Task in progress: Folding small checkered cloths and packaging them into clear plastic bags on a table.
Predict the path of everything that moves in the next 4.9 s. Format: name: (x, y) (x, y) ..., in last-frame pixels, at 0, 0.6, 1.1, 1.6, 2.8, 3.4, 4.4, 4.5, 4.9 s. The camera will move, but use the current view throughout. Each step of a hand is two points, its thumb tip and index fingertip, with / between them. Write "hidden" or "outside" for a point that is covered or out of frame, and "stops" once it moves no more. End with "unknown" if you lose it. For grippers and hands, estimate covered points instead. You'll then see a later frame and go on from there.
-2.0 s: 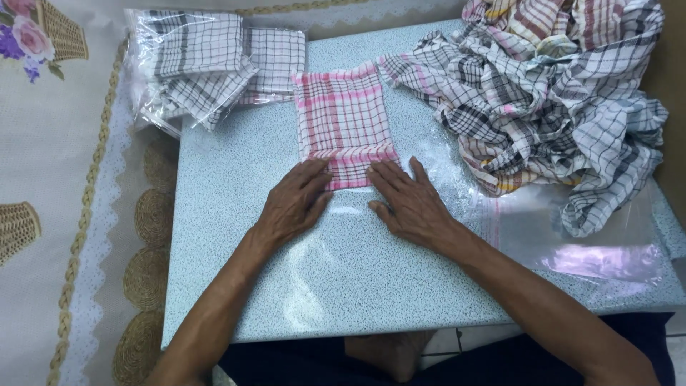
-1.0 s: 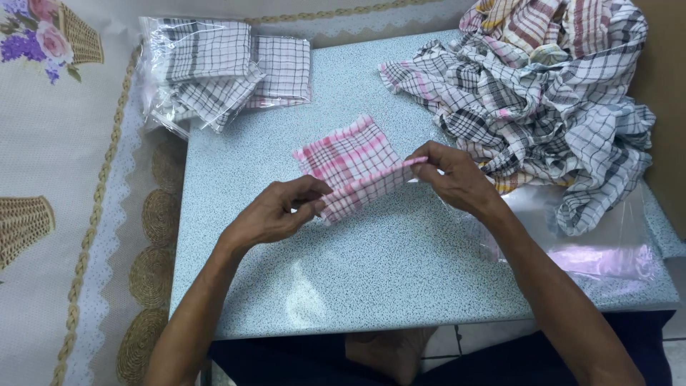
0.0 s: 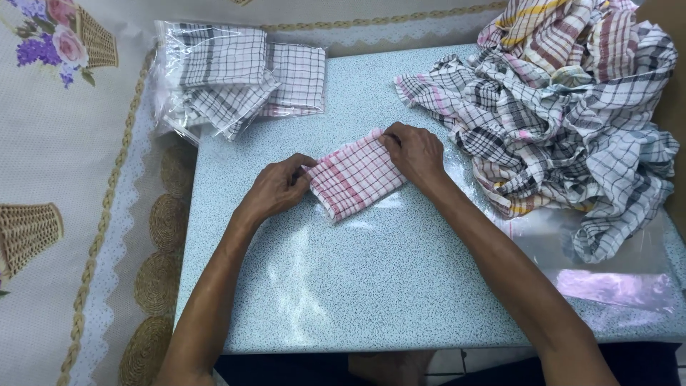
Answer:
pink checkered cloth: (355, 176) (363, 183) (366, 180) (357, 163) (357, 160) (363, 165) (342, 168) stops
clear plastic bag: hidden hidden hidden hidden hidden (588, 264) (570, 255) (573, 255) (535, 229)
left hand: (306, 181)/(315, 170) (369, 161)/(388, 146) (362, 149)/(370, 135) (333, 178)/(342, 174) (337, 185)/(342, 189) (346, 154)/(352, 127) (524, 226)/(534, 224) (528, 226)/(523, 226) (499, 211)/(499, 211)
right hand: (391, 141)/(386, 137) (385, 181)/(387, 160) (386, 153)/(386, 128) (390, 216)/(365, 184) (377, 203)/(366, 193) (346, 157)/(347, 126) (350, 171)/(349, 146) (352, 170)/(348, 145) (350, 170)/(343, 157)

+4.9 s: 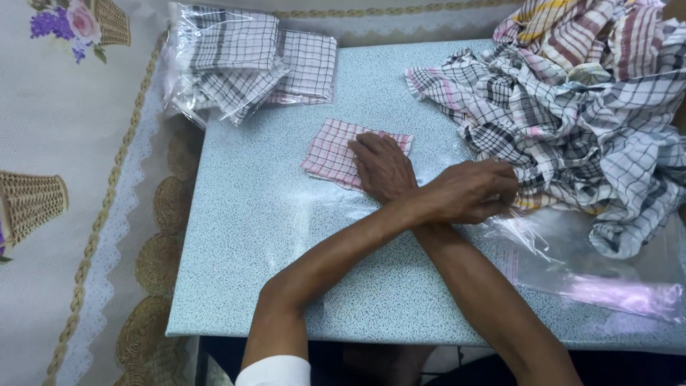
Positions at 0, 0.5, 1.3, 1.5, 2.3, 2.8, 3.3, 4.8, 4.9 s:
pink checkered cloth: (349, 154) (356, 155) (368, 165) (368, 165) (377, 169) (384, 159) (384, 162) (368, 155) (364, 157)
clear plastic bag: (541, 225) (344, 79) (367, 117) (358, 109) (308, 83) (307, 85) (316, 96) (311, 114) (312, 117)
left hand: (506, 208)/(506, 208) (328, 102)/(327, 102) (371, 128)/(378, 123) (358, 114)/(364, 111) (334, 126)/(337, 127) (337, 132)/(341, 132) (340, 126)/(341, 125) (345, 123)/(348, 114) (353, 126)/(356, 118)
right hand: (355, 160)/(350, 147) (351, 159)/(383, 135) (402, 130)/(402, 114) (395, 131)/(406, 116) (368, 164)/(361, 142) (346, 174)/(343, 159) (337, 181)/(333, 164) (361, 164)/(360, 150) (349, 171)/(351, 157)

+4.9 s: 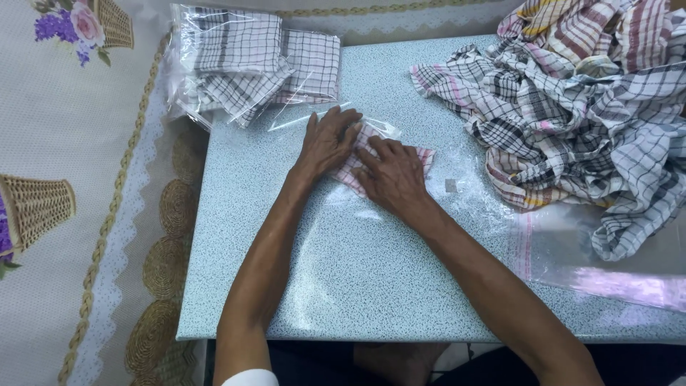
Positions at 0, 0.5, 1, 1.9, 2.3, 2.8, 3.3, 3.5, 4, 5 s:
pink checkered cloth: (373, 155) (369, 154) (375, 134) (389, 116) (385, 109) (383, 101) (385, 92) (384, 91) (356, 172) (353, 173)
clear plastic bag: (322, 116) (327, 106) (343, 90) (375, 94) (378, 98) (380, 92) (383, 94) (384, 91) (360, 169) (354, 171)
left hand: (360, 125)/(363, 116) (368, 119)/(366, 108) (363, 115)/(362, 96) (354, 144)/(351, 94) (357, 143)/(337, 104) (357, 145)/(346, 107) (359, 147)/(357, 111) (338, 132)/(356, 122) (318, 125)/(341, 112) (322, 142)/(318, 113)
right hand: (357, 170)/(358, 156) (361, 178)/(357, 157) (365, 168)/(374, 140) (372, 157)/(373, 131) (372, 159)/(369, 129) (369, 162)/(369, 139) (373, 157)/(368, 127) (384, 154)/(370, 135) (420, 128)/(416, 120) (394, 142)/(395, 125)

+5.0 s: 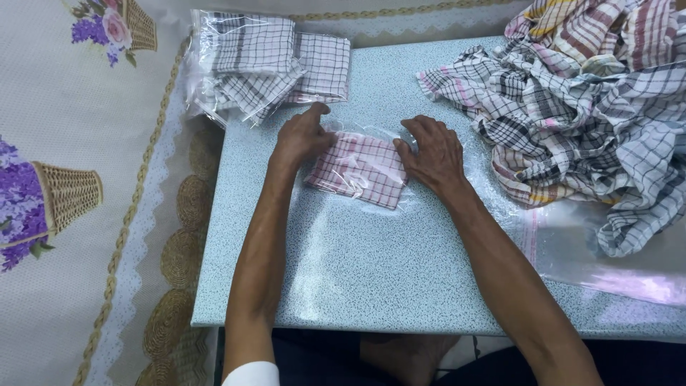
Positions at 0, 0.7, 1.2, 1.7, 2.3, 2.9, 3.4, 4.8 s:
pink checkered cloth: (360, 168) (402, 128) (377, 114) (371, 61) (379, 56) (379, 62) stops
clear plastic bag: (361, 166) (403, 126) (379, 112) (371, 59) (380, 54) (379, 60) stops
black-checked white cloth with pink stripes: (456, 85) (456, 85) (456, 85) (456, 85) (456, 85) (464, 89) (410, 127) (332, 146)
left hand: (330, 140)/(327, 112) (362, 128)/(360, 121) (344, 103)/(347, 88) (330, 83)/(325, 46) (369, 91)/(367, 79) (430, 110)/(433, 108) (359, 155)/(356, 157) (351, 134)/(347, 121)
right hand: (400, 140)/(402, 124) (386, 149)/(389, 151) (371, 154)/(387, 117) (375, 155)/(387, 119) (376, 155)/(385, 133) (437, 136)/(437, 106) (438, 139)/(422, 125) (455, 126)/(448, 97)

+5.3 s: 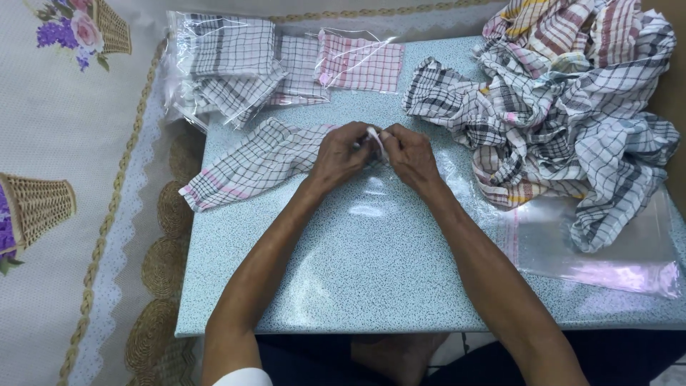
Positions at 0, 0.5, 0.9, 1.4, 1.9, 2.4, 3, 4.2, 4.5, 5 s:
black-checked white cloth with pink stripes: (284, 155) (304, 154) (325, 167) (337, 179) (347, 156) (348, 180) (352, 178) (354, 182) (347, 174) (349, 184)
left hand: (372, 143)/(376, 132) (310, 98)/(311, 107) (301, 98)/(301, 105) (353, 137)/(358, 136) (280, 95)/(281, 85) (350, 150)/(364, 133) (322, 132)/(337, 118) (328, 130)/(345, 124) (289, 112)/(303, 103) (363, 154)/(364, 127)
right hand: (386, 133)/(379, 140) (371, 142)/(374, 153) (369, 150)/(370, 153) (370, 146)/(371, 150) (388, 137)/(395, 126) (360, 158)/(358, 121) (377, 144)/(374, 134) (377, 156)/(392, 162) (388, 145)/(386, 137) (376, 149)/(377, 142)

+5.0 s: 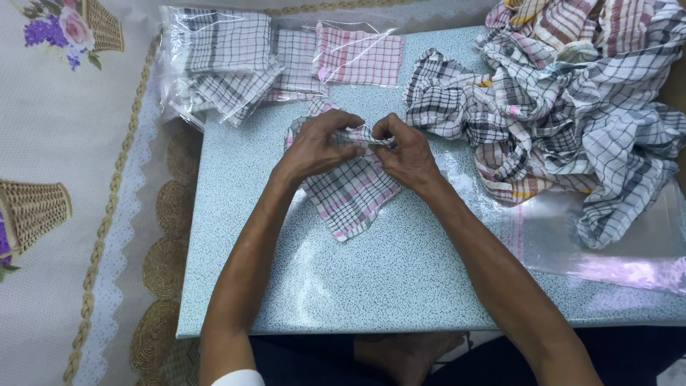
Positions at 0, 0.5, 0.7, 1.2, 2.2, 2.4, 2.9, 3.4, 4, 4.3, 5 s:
black-checked white cloth with pink stripes: (348, 182) (350, 184) (348, 181) (354, 165) (353, 184) (351, 169) (321, 163) (316, 148) (342, 126) (342, 121) (354, 135)
left hand: (362, 151)/(364, 124) (360, 159)/(361, 129) (359, 150)/(365, 125) (331, 117)/(336, 111) (353, 147)/(359, 130) (307, 110)/(315, 103) (260, 108)/(276, 99) (236, 86)/(245, 79) (375, 210)/(379, 178) (366, 180)/(368, 167) (360, 140)/(362, 126)
right hand: (376, 146)/(377, 139) (376, 154)/(375, 142) (379, 149)/(378, 137) (403, 126)/(396, 120) (380, 143)/(379, 140) (405, 108)/(403, 104) (358, 182)/(349, 182) (360, 169)/(351, 166) (397, 130)/(384, 125) (388, 125)/(388, 120) (377, 130)/(375, 124)

